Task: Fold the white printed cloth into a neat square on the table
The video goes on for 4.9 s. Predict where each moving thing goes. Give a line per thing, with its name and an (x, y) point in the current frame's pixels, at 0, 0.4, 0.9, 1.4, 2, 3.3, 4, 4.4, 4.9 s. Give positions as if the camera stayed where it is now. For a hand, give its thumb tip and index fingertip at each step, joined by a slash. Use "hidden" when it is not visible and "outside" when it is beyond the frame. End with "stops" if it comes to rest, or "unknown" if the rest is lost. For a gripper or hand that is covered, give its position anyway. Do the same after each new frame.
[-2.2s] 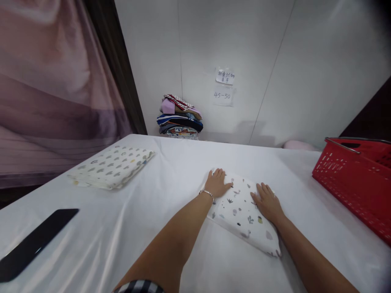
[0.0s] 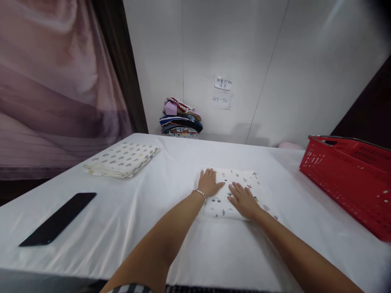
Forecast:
white printed cloth with small animal and plant motifs: (233, 192) (233, 192) (233, 192) (235, 194) (235, 195) (233, 157) (225, 185) (224, 187) (224, 188)
right hand: (229, 197)/(229, 187) (233, 180)/(234, 173) (233, 181)/(235, 174) (231, 178)/(230, 171) (235, 179)/(234, 177) (256, 164)/(243, 154) (247, 214)/(234, 203) (241, 204)/(237, 204) (240, 206)/(235, 203)

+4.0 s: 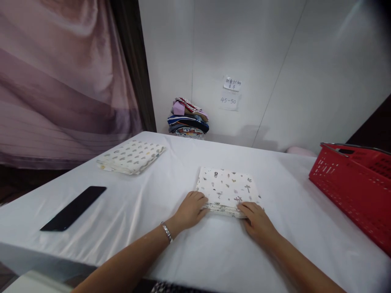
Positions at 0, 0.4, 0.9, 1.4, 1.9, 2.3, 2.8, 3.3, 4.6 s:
left hand: (207, 211)/(209, 206) (204, 204)/(207, 203) (203, 203)/(206, 204) (204, 204)/(207, 202) (204, 202)/(207, 203) (204, 202)/(207, 203) (205, 199)/(205, 202) (204, 197)/(204, 200) (202, 203)/(204, 204)
right hand: (249, 220)/(236, 208) (243, 211)/(238, 209) (241, 212)/(237, 208) (241, 213)/(238, 208) (242, 211)/(238, 208) (243, 211)/(239, 208) (242, 210)/(238, 206) (236, 207)/(232, 203) (253, 216)/(245, 211)

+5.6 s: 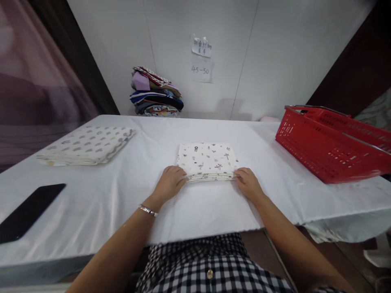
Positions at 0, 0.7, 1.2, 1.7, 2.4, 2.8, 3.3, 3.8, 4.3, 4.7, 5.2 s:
left hand: (187, 178)/(187, 177) (186, 176)/(186, 179) (195, 176)/(196, 176) (189, 171)/(187, 177) (183, 158)/(179, 162) (181, 160)/(176, 167) (181, 164)/(174, 174) (178, 171)/(172, 181) (178, 172)/(172, 181) (177, 172)/(173, 180) (180, 175)/(175, 181)
right hand: (238, 177)/(233, 174) (217, 175)/(212, 170) (215, 180)/(209, 175) (215, 180)/(209, 176) (189, 190)/(187, 173) (191, 188)/(185, 175) (192, 187)/(186, 175) (188, 179)/(184, 176) (182, 175)/(181, 178) (180, 176)/(180, 176) (185, 173)/(181, 174)

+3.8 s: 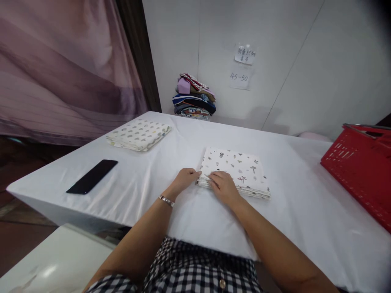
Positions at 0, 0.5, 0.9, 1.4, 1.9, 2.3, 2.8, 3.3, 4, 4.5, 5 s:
right hand: (210, 182)/(206, 178) (205, 177)/(203, 179) (203, 178)/(202, 178) (208, 176)/(204, 176) (206, 180)/(204, 181) (205, 178)/(205, 180) (208, 179)/(206, 181) (204, 182)/(204, 183) (230, 186)/(227, 183) (217, 184)/(214, 178) (240, 188)/(234, 182)

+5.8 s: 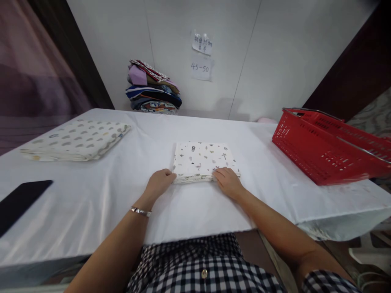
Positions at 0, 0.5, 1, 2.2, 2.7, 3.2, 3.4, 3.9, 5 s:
left hand: (175, 176)/(172, 181) (196, 178)/(205, 169) (200, 181)/(205, 172) (200, 181)/(205, 172) unknown
right hand: (217, 178)/(212, 176) (217, 178)/(211, 175) (237, 177)/(232, 172) (242, 175)/(239, 176) (240, 179)/(237, 175) (241, 175)/(238, 174) (241, 176)/(238, 174) (240, 175)/(236, 172) (226, 185)/(221, 172)

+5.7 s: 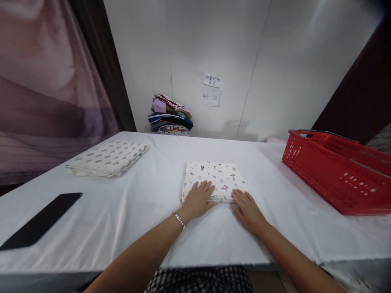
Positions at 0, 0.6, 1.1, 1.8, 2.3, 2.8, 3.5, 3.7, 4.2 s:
left hand: (215, 203)/(215, 188) (195, 185)/(195, 187) (191, 175)/(186, 177) (198, 179)/(197, 172) (202, 185)/(200, 176) (203, 185)/(200, 177) stops
right hand: (234, 206)/(229, 193) (211, 206)/(210, 189) (212, 206)/(210, 190) (214, 206)/(210, 190) (219, 179)/(220, 168) (225, 175)/(228, 168) (190, 166)/(191, 162) stops

